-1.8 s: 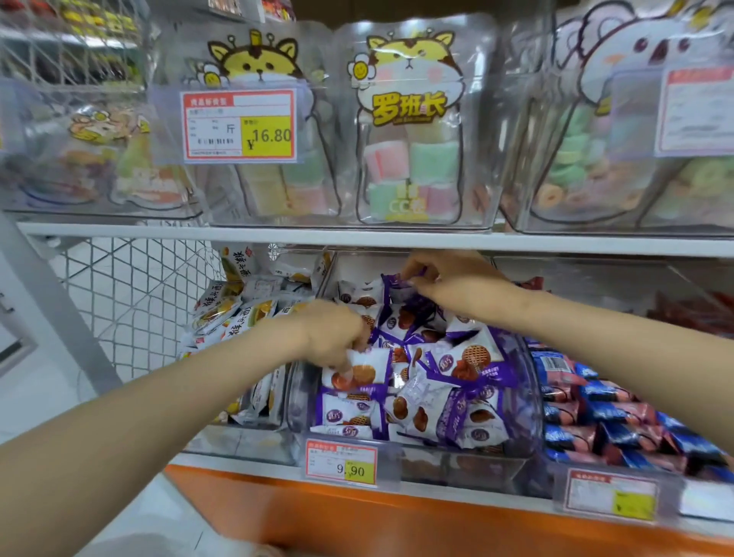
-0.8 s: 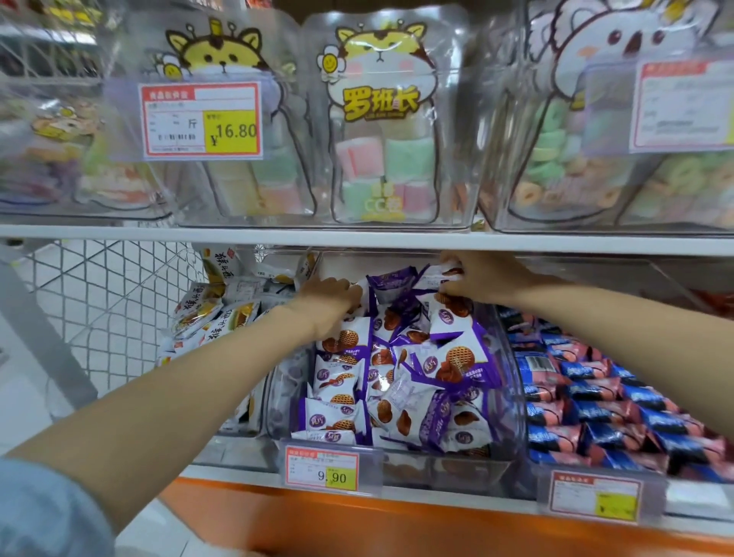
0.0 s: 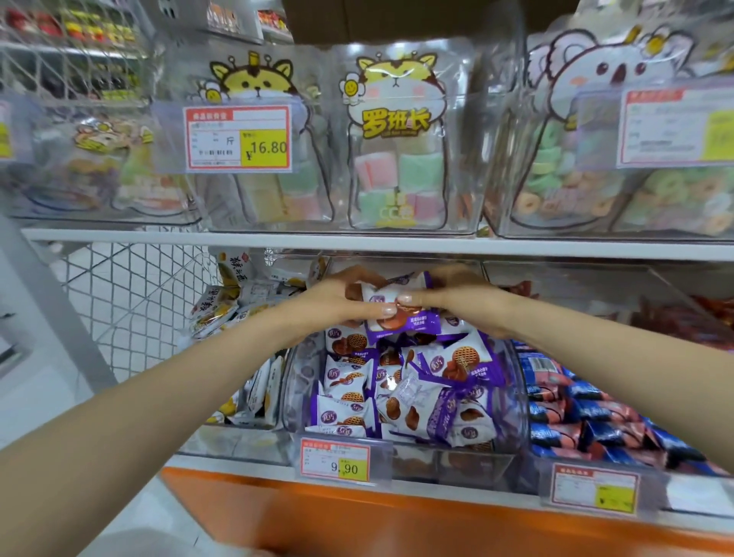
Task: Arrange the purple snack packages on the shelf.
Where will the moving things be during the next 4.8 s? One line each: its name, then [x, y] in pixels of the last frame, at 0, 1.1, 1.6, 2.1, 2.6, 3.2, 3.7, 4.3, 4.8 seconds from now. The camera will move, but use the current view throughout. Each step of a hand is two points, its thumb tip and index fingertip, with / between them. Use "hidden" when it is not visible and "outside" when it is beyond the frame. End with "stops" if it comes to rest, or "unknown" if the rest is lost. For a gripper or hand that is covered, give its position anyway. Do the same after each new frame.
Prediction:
purple and white snack packet: [399, 308] [360, 304] hidden hidden hidden hidden hidden hidden hidden
purple and white snack packet: [454, 323] [448, 313] [416, 301] [364, 333] hidden hidden hidden hidden hidden
purple and white snack packet: [454, 361] [454, 361] [454, 361] [463, 368] [383, 339] [336, 388] [358, 397] stops
purple and white snack packet: [420, 409] [420, 409] [420, 409] [420, 409] [420, 409] [420, 409] [438, 398] [430, 347] [435, 363]
left hand: [394, 311]/[390, 290] [361, 342]/[370, 311] [419, 306]/[407, 283] [352, 359]/[360, 332] [339, 328]/[342, 305] [320, 318]/[319, 306] [463, 428]/[419, 377] [422, 332]/[416, 333] [442, 365]/[433, 337]
right hand: [392, 297]/[400, 300] [440, 328]/[433, 298] [422, 293]/[434, 280] [444, 381]/[460, 358] [377, 344]/[384, 318] [335, 379]/[344, 350] [452, 337]/[449, 334] [457, 337]/[465, 333] [439, 333]/[442, 327]

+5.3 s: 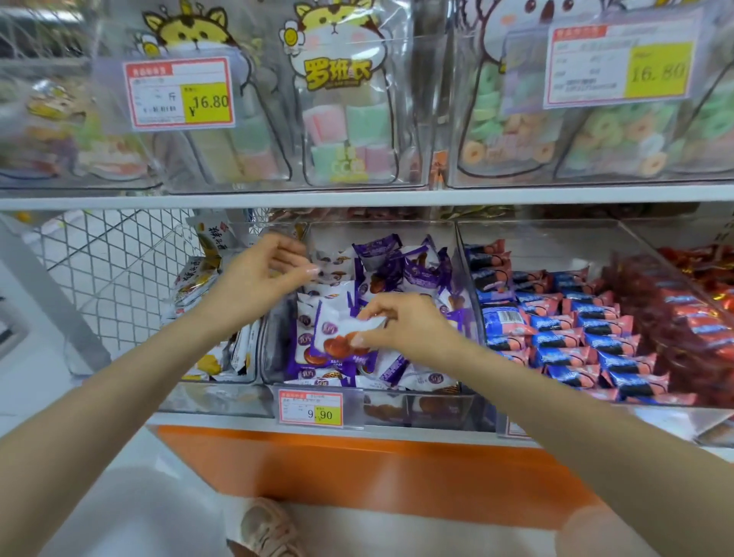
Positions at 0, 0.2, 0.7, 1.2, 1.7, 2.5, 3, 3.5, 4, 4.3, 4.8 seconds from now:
purple and white snack packet: [345, 334] [320, 354] [317, 359] [316, 365] [321, 360] [314, 366] stops
purple and white snack packet: hidden hidden hidden hidden [398, 262] [356, 252] [313, 278] [323, 298] [326, 297] [328, 294] [333, 297]
purple and white snack packet: [377, 250] [377, 250] [377, 250] [377, 250] [377, 250] [377, 250] [377, 250] [361, 226] [325, 246] stops
left hand: [322, 268]/[309, 247] [310, 302]/[310, 289] [320, 360]/[327, 330] [318, 362]/[335, 329] [325, 367]/[331, 325] [339, 248]/[324, 247] [315, 274]/[295, 244] [347, 310]/[337, 268] [336, 298]/[337, 268] [349, 302]/[344, 260] [347, 269]/[341, 245]
right hand: [348, 341]/[357, 324] [315, 357]/[330, 330] [313, 359]/[328, 336] [346, 325]/[352, 312] [406, 261]/[401, 244] [369, 244]/[372, 249] [384, 236]/[383, 222] [369, 232]/[377, 217] [344, 230]/[344, 238] [369, 282]/[379, 257] [387, 249]/[390, 240]

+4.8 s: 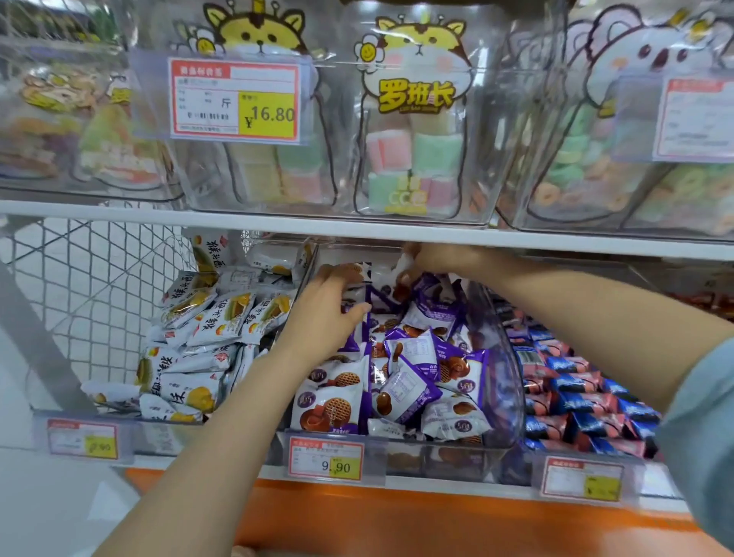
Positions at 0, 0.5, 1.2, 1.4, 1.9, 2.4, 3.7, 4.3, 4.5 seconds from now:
purple and white snack packet: [353, 330] [336, 328] stops
purple and white snack packet: [360, 273] [355, 275] [360, 266] [387, 271] [364, 262] [359, 267] [317, 264] [339, 276] [360, 276]
purple and white snack packet: [431, 316] [431, 316] [431, 316] [431, 316] [427, 313] [409, 326] hidden hidden hidden
left hand: [368, 299]/[360, 272] [349, 284]/[348, 263] [364, 277]/[359, 260] [384, 275]/[383, 257] [370, 274]/[361, 259] [348, 249]/[355, 257] [325, 262]/[310, 240] [350, 279]/[328, 250] [366, 289]/[343, 260]
right hand: [401, 278]/[404, 268] [403, 277]/[401, 270] [396, 279]/[408, 262] [402, 252]/[404, 262] [432, 318]/[436, 300] [428, 305]/[413, 298] [389, 290]/[386, 277] [387, 308]/[389, 290] [401, 289]/[397, 275]

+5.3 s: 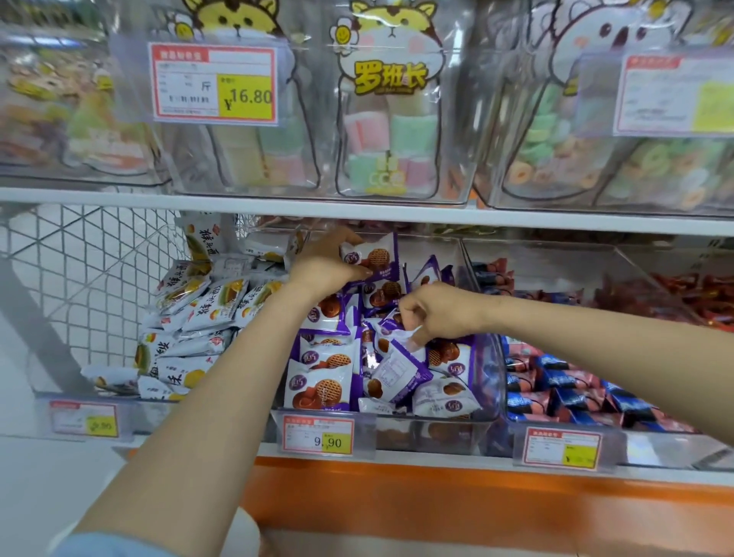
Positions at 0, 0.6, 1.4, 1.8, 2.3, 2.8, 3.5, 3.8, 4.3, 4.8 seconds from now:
purple and white snack packet: [370, 257] [380, 257] [350, 246] [389, 312] [388, 298] [388, 302] [389, 303] [384, 308] [386, 304] hidden
purple and white snack packet: [450, 355] [441, 348] [411, 287] [477, 273] [471, 274] [468, 270] [470, 270] [469, 270] [461, 272] [390, 303]
left hand: [371, 269]/[360, 239] [382, 270]/[373, 237] [353, 260]/[338, 226] [384, 315]/[381, 289] [378, 298]/[377, 273] [379, 300]/[383, 273] [389, 301]/[387, 286] [386, 306]/[385, 287] [392, 304]/[390, 281] [373, 295]/[373, 280]
right hand: [404, 350]/[414, 332] [458, 367]/[451, 368] [400, 297]/[414, 271] [465, 281]/[486, 246] [462, 282]/[485, 256] [455, 279]/[469, 246] [460, 279]/[475, 246] [459, 281]/[475, 247] [461, 279]/[463, 245] [404, 311]/[381, 283]

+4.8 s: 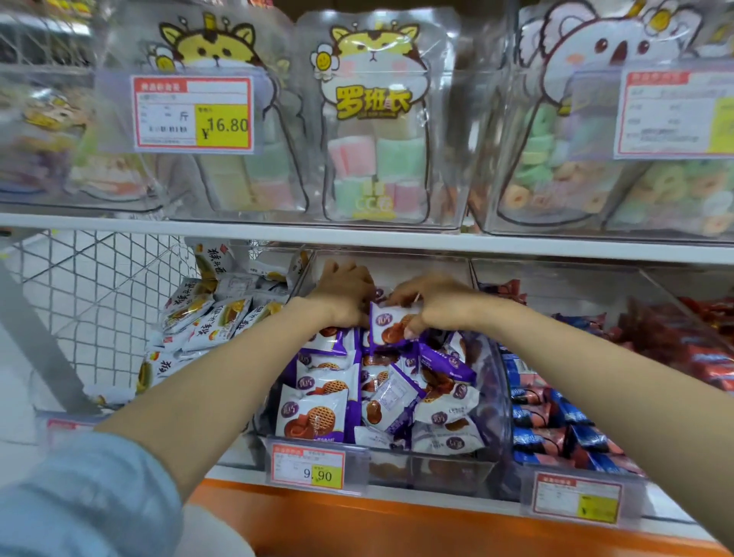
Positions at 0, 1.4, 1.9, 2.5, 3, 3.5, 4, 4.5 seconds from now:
purple and white snack packet: [393, 325] [388, 345] [377, 351] hidden hidden hidden hidden hidden
purple and white snack packet: [392, 400] [392, 400] [392, 400] [393, 368] [387, 327] [400, 326] [396, 308] [427, 309]
purple and white snack packet: [447, 402] [447, 402] [447, 402] [447, 402] [447, 402] [447, 402] [447, 402] [400, 405]
left hand: [376, 316]/[377, 300] [387, 338]/[380, 317] [372, 349]/[369, 329] [390, 353]/[384, 323] [391, 338]/[390, 313] [393, 325]/[389, 305] [389, 311]/[372, 306] [421, 410]/[407, 377]
right hand: [406, 335]/[383, 304] [411, 363]/[398, 351] [382, 380]/[381, 353] [410, 344]/[407, 342] [404, 339]/[397, 305] [431, 329]/[409, 312] [398, 324]/[410, 287] [425, 307]/[433, 291]

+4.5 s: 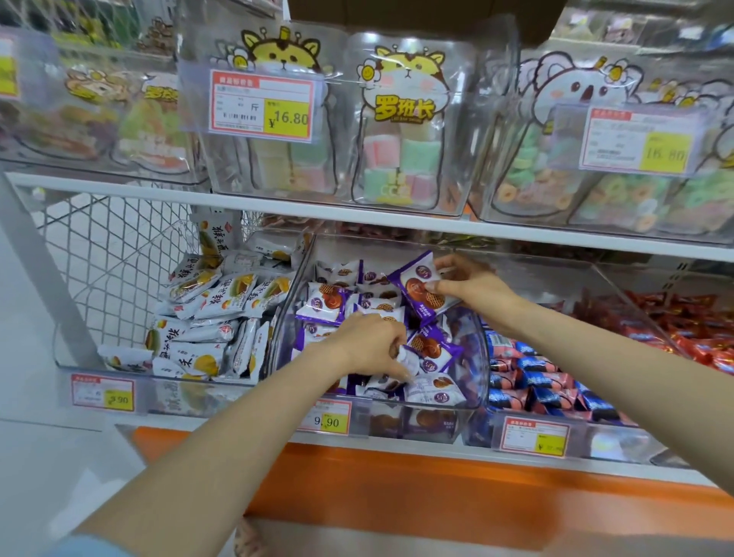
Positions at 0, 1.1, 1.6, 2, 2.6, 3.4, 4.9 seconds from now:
purple and white snack packet: [422, 287] [380, 346] [381, 348] [381, 348] hidden hidden hidden
purple and white snack packet: [396, 368] [348, 288] [405, 294] [402, 294] [375, 358] [383, 362] [381, 346]
left hand: [414, 372]/[401, 345] [357, 279]/[354, 276] [370, 291]/[373, 266] [396, 305]/[391, 290] [331, 310]/[325, 270] [380, 367]/[368, 337] [376, 347]/[365, 321]
right hand: [420, 285]/[427, 271] [380, 323]/[378, 309] [420, 289]/[410, 288] [400, 300]/[397, 287] [375, 368]/[379, 340] [384, 340]/[397, 328] [395, 384]/[389, 380]

